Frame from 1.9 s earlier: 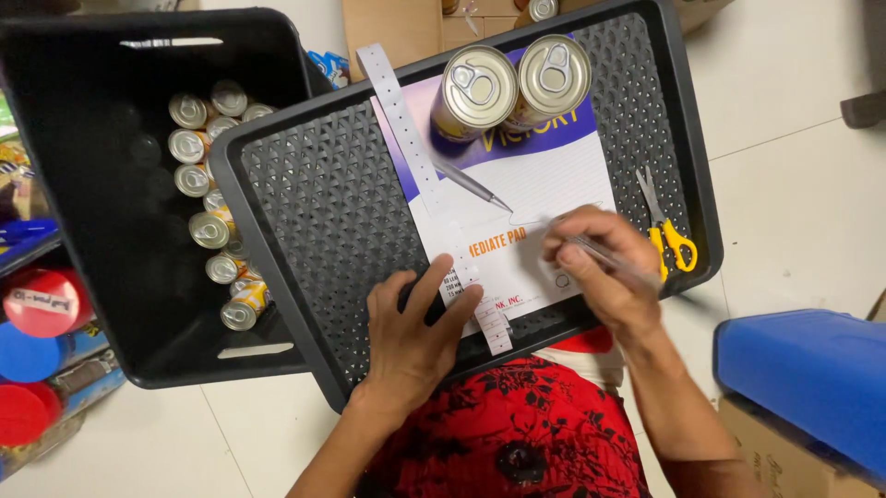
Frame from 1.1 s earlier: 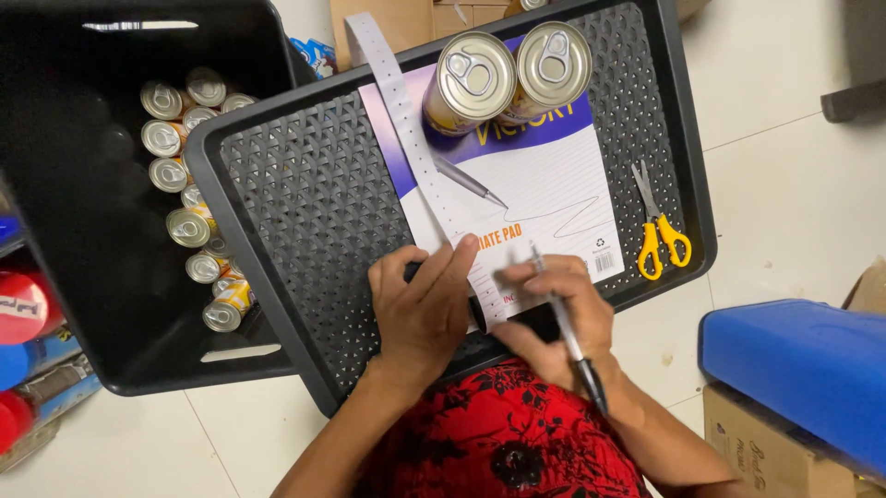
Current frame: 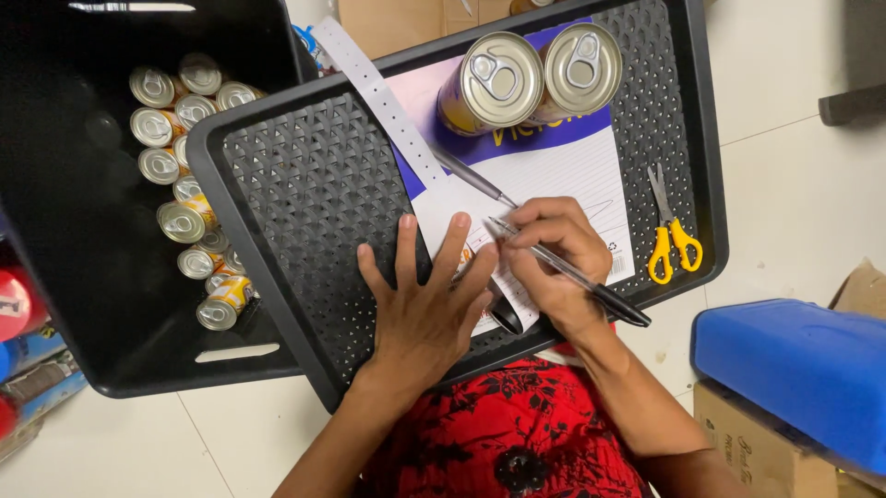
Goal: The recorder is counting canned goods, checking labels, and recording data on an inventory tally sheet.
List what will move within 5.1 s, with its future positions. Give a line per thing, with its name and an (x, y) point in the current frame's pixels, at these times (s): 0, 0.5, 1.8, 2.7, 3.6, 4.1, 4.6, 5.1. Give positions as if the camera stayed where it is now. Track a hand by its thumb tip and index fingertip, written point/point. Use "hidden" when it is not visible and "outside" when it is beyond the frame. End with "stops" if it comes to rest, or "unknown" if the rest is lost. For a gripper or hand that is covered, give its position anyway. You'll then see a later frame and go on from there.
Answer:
clear ballpoint pen with black cap: (570, 273) (556, 276) (549, 278) (552, 275) (555, 280) (588, 253) (538, 184) (538, 184)
long white strip of price labels: (433, 177) (434, 180) (434, 180) (432, 180) (434, 181) (428, 184) (414, 183) (418, 186)
left hand: (482, 295)/(489, 249) (481, 297)/(483, 255) (480, 296)/(482, 259) (482, 294)/(483, 253) (483, 294)/(481, 254) (471, 289)/(481, 247) (482, 279)/(422, 234) (446, 221)/(407, 160)
right hand: (510, 245)/(517, 241) (489, 249)/(502, 248) (486, 247)/(502, 248) (487, 246)/(502, 248) (491, 247)/(507, 249) (556, 211)/(563, 198) (556, 205)/(522, 172) (502, 240)/(484, 218)

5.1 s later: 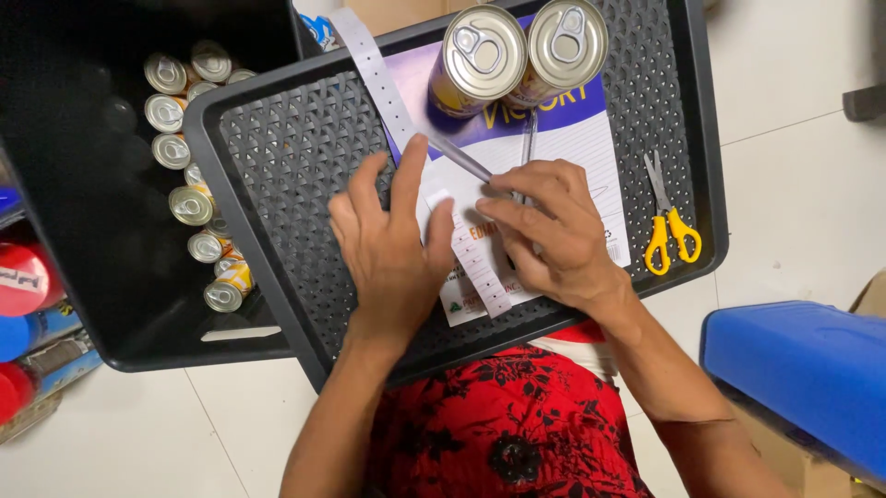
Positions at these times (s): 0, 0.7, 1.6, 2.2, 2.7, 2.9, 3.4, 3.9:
long white strip of price labels: (419, 169) (418, 173) (418, 165) (429, 169) (430, 167) (432, 163) (519, 271) (519, 271)
yellow pull-tab can: (478, 61) (478, 61) (478, 61) (478, 61) (478, 61) (478, 61) (508, 55) (488, 117)
small white price sticker: hidden hidden hidden hidden hidden (484, 231) (540, 205) (546, 167)
left hand: (447, 206)/(408, 142) (451, 261)/(438, 211) (472, 255)/(459, 213) (479, 251)/(475, 212) (478, 244)/(475, 205) (477, 246)/(474, 202) (520, 123)/(456, 26) (487, 166)/(444, 54)
right hand: (503, 226)/(484, 202) (480, 261)/(491, 220) (483, 250)/(477, 216) (487, 246)/(494, 222) (493, 238)/(499, 226) (495, 235)/(504, 222) (553, 207)/(565, 196) (569, 171)/(573, 157)

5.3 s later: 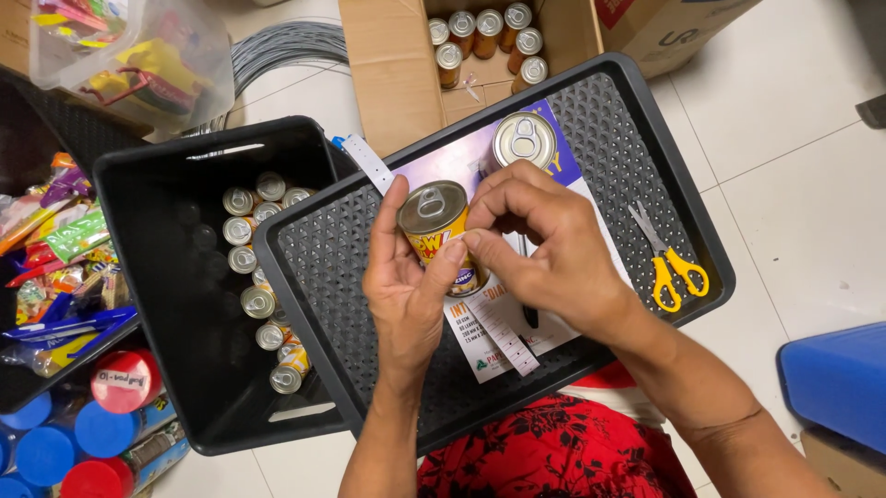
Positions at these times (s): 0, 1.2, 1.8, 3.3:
yellow pull-tab can: (443, 238) (452, 266) (453, 272) (238, 382)
small white price sticker: (458, 242) (452, 261) (459, 262) (223, 383)
left hand: (458, 247)/(403, 179) (432, 260)/(414, 201) (448, 261)/(422, 208) (238, 391)/(190, 375)
right hand: (468, 246)/(476, 234) (465, 265)/(463, 228) (474, 262)/(464, 235) (536, 257)/(527, 236)

